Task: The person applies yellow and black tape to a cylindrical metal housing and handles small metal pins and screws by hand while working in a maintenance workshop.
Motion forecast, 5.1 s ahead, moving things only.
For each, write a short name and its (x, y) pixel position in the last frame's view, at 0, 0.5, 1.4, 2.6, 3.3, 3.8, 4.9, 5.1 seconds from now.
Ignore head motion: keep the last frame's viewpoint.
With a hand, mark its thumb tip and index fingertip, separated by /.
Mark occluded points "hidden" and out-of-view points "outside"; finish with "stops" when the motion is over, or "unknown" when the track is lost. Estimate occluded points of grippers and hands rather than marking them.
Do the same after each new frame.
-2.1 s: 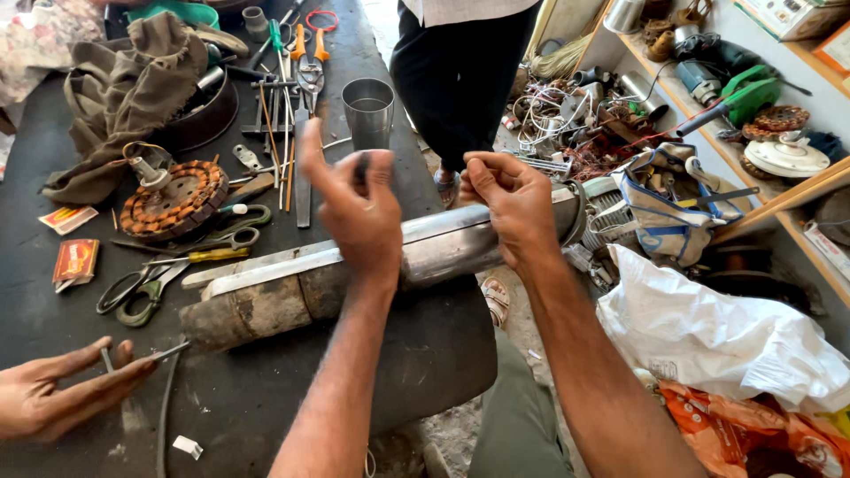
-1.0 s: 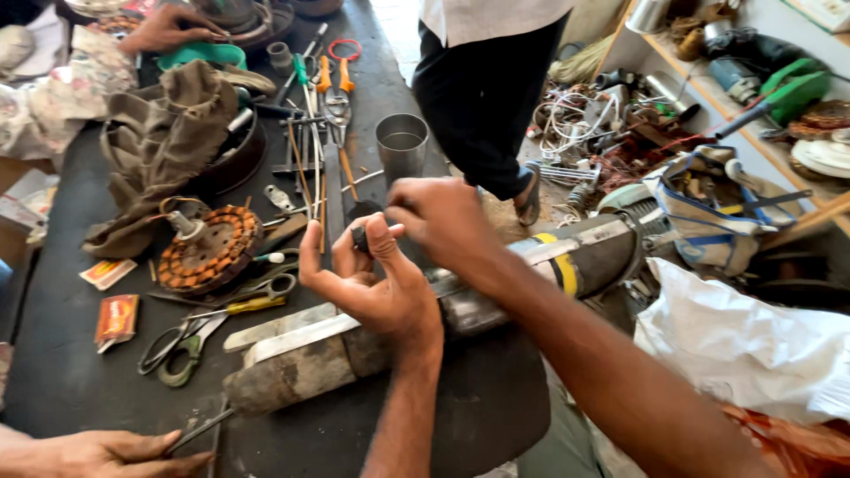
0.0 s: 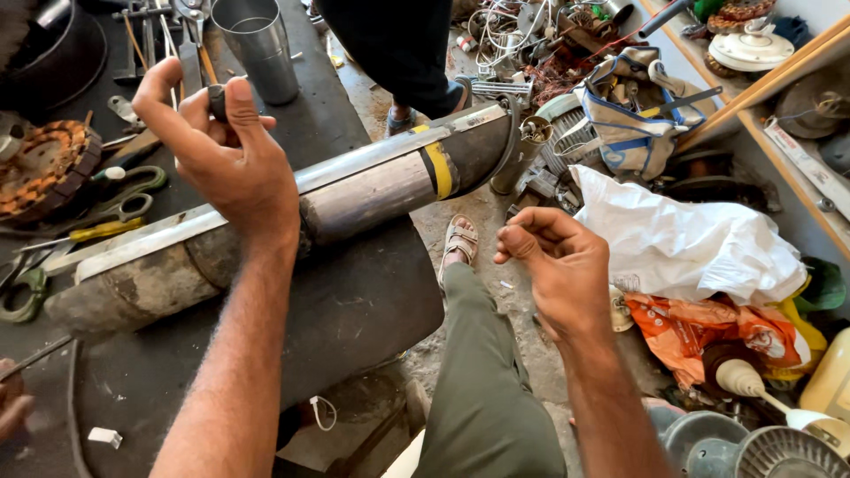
dark putty lump: (219, 101) (223, 97) (221, 99) (223, 105) (221, 100) (227, 103) (248, 94) (305, 99)
small dark putty piece: (511, 228) (511, 223) (499, 224) (519, 221) hidden hidden (493, 216) (489, 193)
left hand: (237, 90)/(186, 74) (242, 87)/(191, 70) (241, 84)/(190, 71) (241, 86)/(185, 65) (239, 80)/(185, 60) (244, 85)/(193, 64) (271, 71)/(220, 54) (324, 84)/(287, 56)
right hand: (510, 229)/(510, 220) (510, 227)/(502, 216) (514, 231)/(512, 207) (512, 228)/(511, 211) (486, 220)/(480, 202) (507, 226)/(496, 209) (495, 224)/(502, 204) (489, 201)/(497, 185)

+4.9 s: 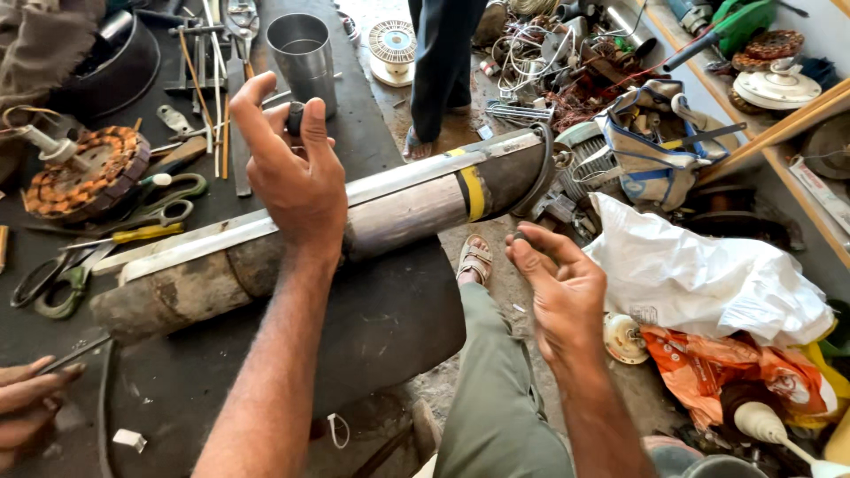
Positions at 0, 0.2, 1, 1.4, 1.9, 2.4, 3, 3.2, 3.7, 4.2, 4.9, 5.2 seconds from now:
cylindrical metal pump housing with yellow and black tape: (348, 230) (348, 230) (348, 230) (348, 230) (369, 205) (363, 203) (371, 211) (312, 233) (375, 210) (378, 209) (375, 212) (385, 221)
dark putty lump: (296, 117) (345, 122) hidden hidden hidden hidden hidden hidden hidden hidden hidden hidden
small dark putty piece: (515, 238) (512, 215) (502, 166) hidden hidden hidden hidden hidden hidden hidden hidden hidden
left hand: (318, 98)/(274, 81) (364, 110)/(332, 83) (387, 98)/(379, 54) (385, 94)/(374, 50) (387, 95)/(375, 50) (378, 92)/(369, 49) (384, 103)/(372, 67) (381, 111)/(369, 76) (373, 112)/(349, 76) (373, 113)/(348, 75) (376, 115)/(356, 75) (383, 114)/(367, 79)
right hand: (517, 246)/(524, 226) (512, 224)/(520, 208) (505, 173)/(515, 167) (510, 169)/(578, 162) (517, 172)/(545, 158) (505, 183)/(543, 158) (519, 164)/(540, 155) (513, 166)/(528, 156) (560, 168)/(531, 159) (512, 182)/(541, 167) (520, 195)/(551, 174) (523, 200)/(553, 175)

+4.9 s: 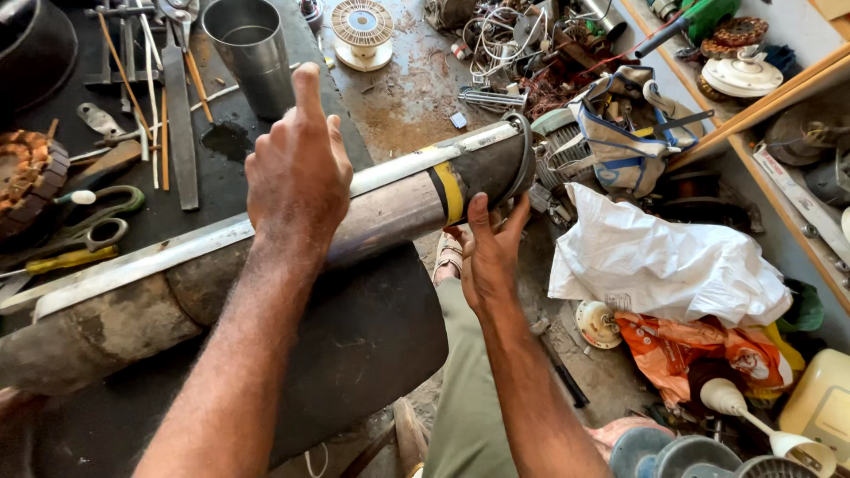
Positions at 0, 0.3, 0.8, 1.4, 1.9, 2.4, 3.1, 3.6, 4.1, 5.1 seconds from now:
right hand: (487, 204)/(518, 178) (491, 209)/(520, 179) (480, 217)/(523, 179) (476, 193)/(514, 175) (484, 210)/(521, 182) (484, 204)/(525, 179) (475, 201)/(524, 179) (515, 191)/(527, 180) (493, 189)/(531, 183) (488, 205)/(505, 181)

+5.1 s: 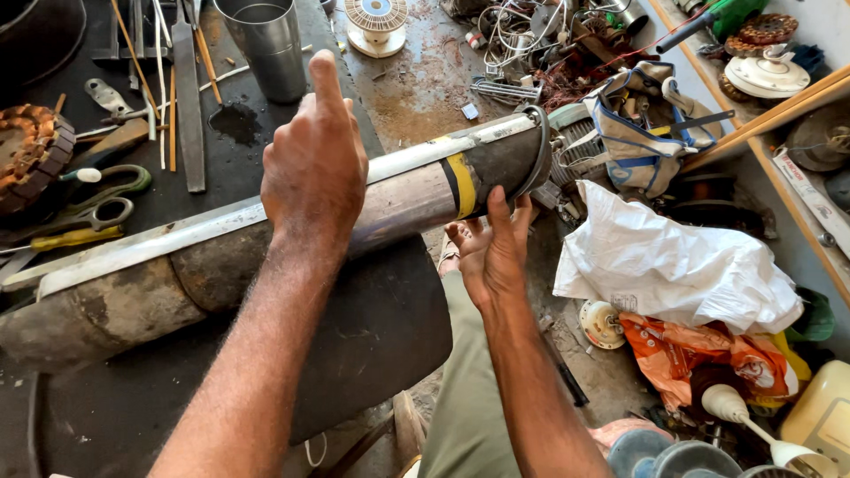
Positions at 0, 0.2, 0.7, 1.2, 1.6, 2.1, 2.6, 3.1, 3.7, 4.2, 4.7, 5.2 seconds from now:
cylindrical metal pump housing with yellow and black tape: (353, 216) (354, 215) (353, 216) (353, 215) (349, 216) (354, 214) (350, 214) (317, 226) stops
dark putty lump: hidden hidden hidden hidden hidden hidden hidden hidden (48, 165) (116, 154) (174, 175) (180, 172)
left hand: (341, 104)/(318, 66) (344, 105)/(319, 67) (342, 107)/(318, 71) (337, 103)/(316, 69) (336, 106)/(314, 69) (343, 106)/(320, 72) (341, 106)/(317, 71) (342, 109)/(318, 70) (50, 134)/outside (123, 127)/(62, 93) (184, 159)/(143, 129) (190, 152)/(140, 124)
right hand: (499, 198)/(516, 176) (498, 192)/(515, 176) (492, 178)/(502, 165) (500, 174)/(493, 165) (492, 167)/(494, 167) (482, 181)/(507, 173) (491, 184)/(504, 174) (522, 179)/(572, 179) (200, 120)/(260, 112) (591, 210)/(573, 241) (515, 234)/(535, 207) (480, 206)/(532, 169)

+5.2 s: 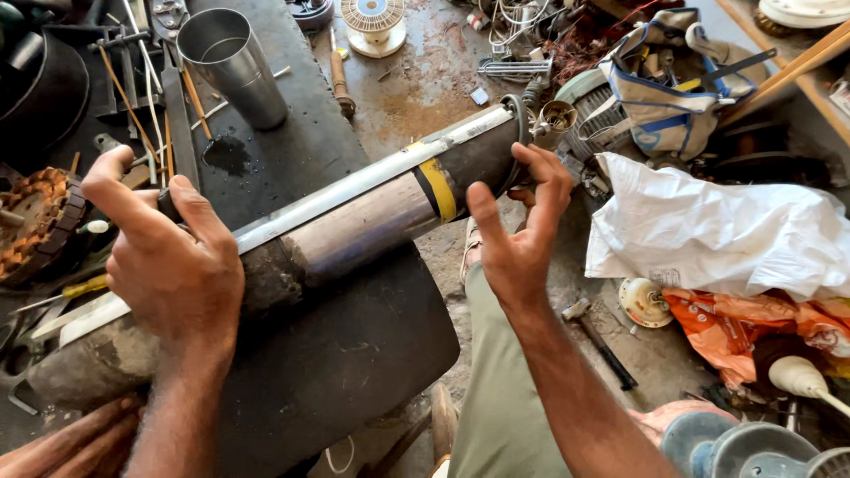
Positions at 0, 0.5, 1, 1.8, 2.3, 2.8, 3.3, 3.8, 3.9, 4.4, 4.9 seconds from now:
dark putty lump: (167, 203) (179, 198) (188, 194) (184, 192) (190, 196) (190, 194) (186, 195) stops
left hand: (175, 182)/(121, 163) (187, 181)/(130, 156) (197, 176)/(143, 157) (196, 175)/(141, 150) (204, 177)/(150, 150) (201, 175)/(143, 147) (199, 176)/(143, 150) (198, 179)/(144, 153) (198, 180)/(141, 152) (197, 182)/(139, 156) (195, 180)/(136, 158)
right hand: (469, 194)/(519, 147) (464, 184)/(553, 136) (466, 179)/(536, 130) (458, 186)/(530, 131) (460, 168)/(525, 132) (453, 177)/(534, 132) (444, 164)/(518, 129) (475, 184)/(530, 136) (493, 177)/(542, 132) (454, 152)/(519, 105) (461, 165)/(518, 126)

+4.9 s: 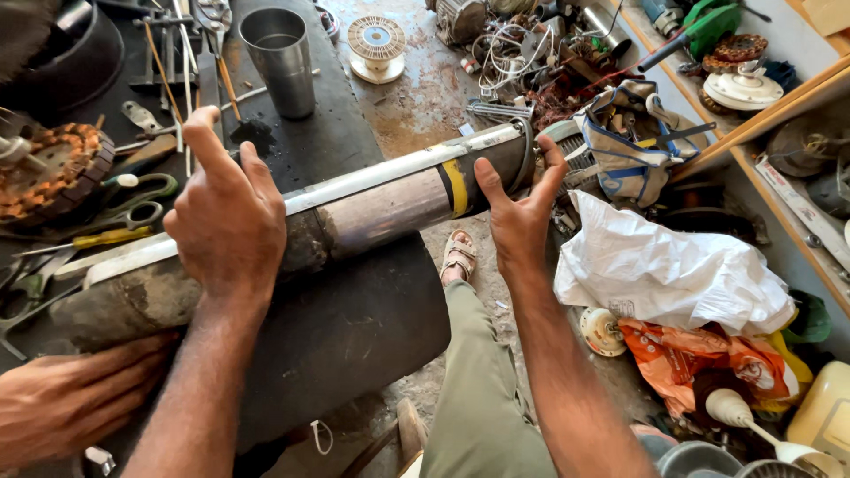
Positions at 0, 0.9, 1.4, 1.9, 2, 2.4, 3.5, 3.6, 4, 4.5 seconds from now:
right hand: (488, 166)/(540, 139) (494, 172)/(548, 145) (505, 174)/(544, 146) (485, 187)/(544, 148) (483, 189)/(550, 149) (482, 192)/(557, 150) (483, 199)/(547, 149) (490, 196)/(547, 149) (485, 190)/(549, 150) (480, 197)/(536, 153)

